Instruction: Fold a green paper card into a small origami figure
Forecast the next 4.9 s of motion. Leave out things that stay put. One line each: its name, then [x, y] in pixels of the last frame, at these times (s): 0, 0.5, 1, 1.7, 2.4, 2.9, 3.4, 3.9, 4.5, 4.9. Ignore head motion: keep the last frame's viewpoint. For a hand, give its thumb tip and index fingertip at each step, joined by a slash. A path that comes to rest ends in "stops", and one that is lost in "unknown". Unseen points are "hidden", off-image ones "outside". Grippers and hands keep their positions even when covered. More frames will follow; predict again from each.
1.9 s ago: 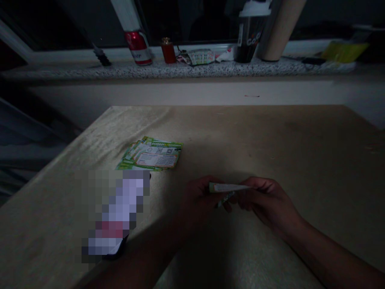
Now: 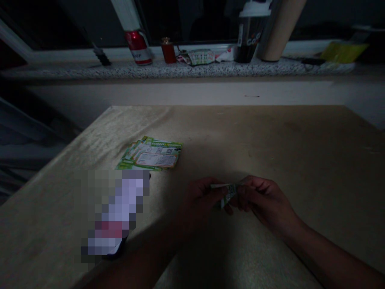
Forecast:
folded green and white paper card: [228, 192] [229, 194] [229, 196] [227, 187] [226, 186] [225, 184] [224, 183] [224, 182] [222, 180] [220, 177]
left hand: [232, 189]/[234, 196] [230, 193]/[235, 197] [232, 194]/[232, 198] [229, 191]/[234, 190] [228, 189]/[231, 184] [228, 189]/[232, 184] [228, 189]/[232, 186] [228, 189]/[230, 185] [225, 186]/[227, 183] [225, 185]/[226, 180]
right hand: [238, 188]/[243, 199] [238, 189]/[245, 204] [239, 192]/[248, 202] [238, 192]/[245, 207] [234, 192]/[241, 207] [233, 196]/[240, 212] [230, 198]/[237, 215] [227, 200]/[237, 217] [223, 203]/[234, 220] [222, 207]/[233, 221]

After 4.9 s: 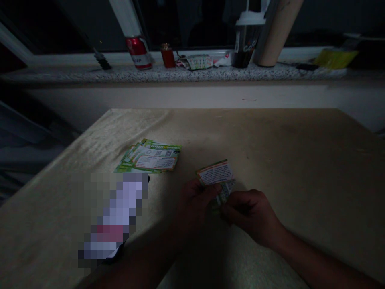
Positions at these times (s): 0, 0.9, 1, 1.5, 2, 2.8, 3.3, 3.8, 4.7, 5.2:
folded green and white paper card: [218, 179] [224, 186] [225, 188] [231, 196] [235, 197] [233, 205] [231, 203] [229, 202] [227, 199] [227, 197]
left hand: [224, 186]/[224, 182] [225, 190]/[228, 184] [224, 191]/[226, 187] [219, 197]/[225, 191] [228, 189]/[227, 191] [225, 205]/[226, 204] [223, 206]/[224, 206] [218, 208]/[221, 206] [219, 207]/[219, 205] [219, 204]/[219, 203]
right hand: [220, 209]/[231, 222] [237, 193]/[238, 196] [237, 192]/[237, 194] [241, 195]/[239, 191] [245, 192]/[240, 190] [244, 205]/[238, 203] [243, 207]/[239, 206] stops

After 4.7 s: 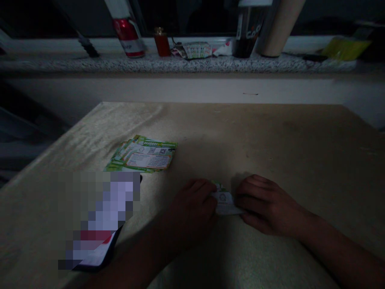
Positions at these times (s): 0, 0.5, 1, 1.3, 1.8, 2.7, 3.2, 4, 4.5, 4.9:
folded green and white paper card: [225, 201] [225, 199] [226, 195] [227, 193] [226, 191] [225, 191] [223, 191] [225, 197] [224, 202] [230, 209]
left hand: [216, 209]/[217, 207] [216, 207]/[217, 205] [215, 201]/[216, 198] [215, 200]/[213, 199] [215, 198]/[211, 199] [216, 198]/[210, 202] [213, 197]/[216, 183] [228, 201]/[227, 202] [234, 208]/[230, 208] [231, 213]/[235, 211]
right hand: [239, 212]/[237, 208] [239, 210]/[238, 208] [239, 204]/[237, 205] [238, 202]/[233, 200] [239, 200]/[240, 203] [237, 195]/[244, 203] [238, 197]/[237, 192] [244, 198]/[240, 199] [244, 205]/[241, 206] [243, 212]/[235, 212]

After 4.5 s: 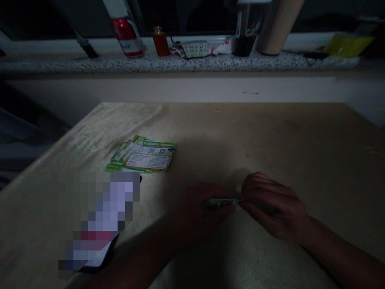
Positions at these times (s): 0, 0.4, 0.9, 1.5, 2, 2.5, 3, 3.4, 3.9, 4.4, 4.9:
folded green and white paper card: [224, 202] [230, 210] [234, 205] [234, 202] [235, 201] [231, 208] [232, 208] [233, 205] [239, 202] [246, 206] [249, 208]
left hand: [234, 209]/[230, 209] [231, 214]/[235, 211] [227, 211]/[226, 212] [218, 205]/[212, 206] [218, 202]/[210, 191] [225, 201]/[222, 204] [225, 201]/[220, 202] [224, 203]/[222, 205] [230, 210]/[231, 214] [237, 212]/[238, 211] [235, 213]/[237, 216]
right hand: [244, 205]/[241, 207] [243, 213]/[235, 213] [247, 212]/[239, 215] [252, 207]/[248, 208] [254, 198]/[250, 203] [247, 199]/[246, 203] [244, 197]/[247, 204] [245, 200]/[248, 205] [245, 199]/[246, 200] [244, 206]/[246, 210] [243, 210]/[244, 213]

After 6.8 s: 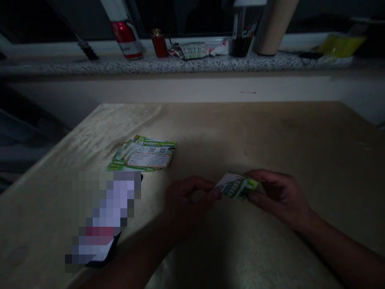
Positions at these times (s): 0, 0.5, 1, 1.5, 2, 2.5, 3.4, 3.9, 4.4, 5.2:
folded green and white paper card: [237, 186] [238, 186] [236, 185] [238, 188] [234, 192] [235, 194] [242, 201] [243, 200] [237, 195] [246, 223]
left hand: [218, 191]/[218, 194] [226, 195]/[226, 206] [232, 202]/[230, 208] [232, 205]/[230, 217] [231, 211]/[229, 220] [230, 210]/[229, 219] [237, 223]/[235, 224] [234, 219]/[233, 219] [226, 209]/[221, 209] [235, 227]/[230, 226]
right hand: [246, 196]/[242, 186] [237, 198]/[240, 192] [234, 201]/[239, 188] [240, 205]/[247, 179] [246, 199]/[235, 168] [240, 212]/[237, 198] [249, 236]/[239, 198] [252, 241]/[252, 205] [271, 197]/[255, 180] [250, 234]/[256, 231]

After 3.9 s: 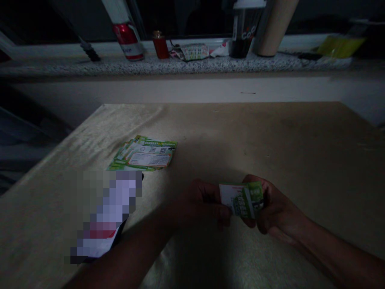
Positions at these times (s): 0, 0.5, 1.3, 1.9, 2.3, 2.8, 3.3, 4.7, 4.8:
folded green and white paper card: [242, 199] [236, 193] [245, 221] [236, 198] [235, 189] [234, 186] [232, 179] [232, 198] [232, 197]
left hand: [233, 217]/[232, 217] [225, 208]/[220, 207] [234, 226]/[229, 224] [224, 204]/[219, 203] [221, 197]/[221, 197] [221, 193]/[218, 195] [222, 192]/[215, 177] [229, 219]/[229, 217] [229, 216]/[230, 215]
right hand: [250, 239]/[251, 203] [270, 196]/[254, 180] [249, 232]/[254, 229] [247, 200]/[240, 208] [250, 187]/[236, 188] [242, 189]/[239, 178] [240, 189]/[245, 164] [236, 195]/[234, 171] [236, 195]/[233, 172]

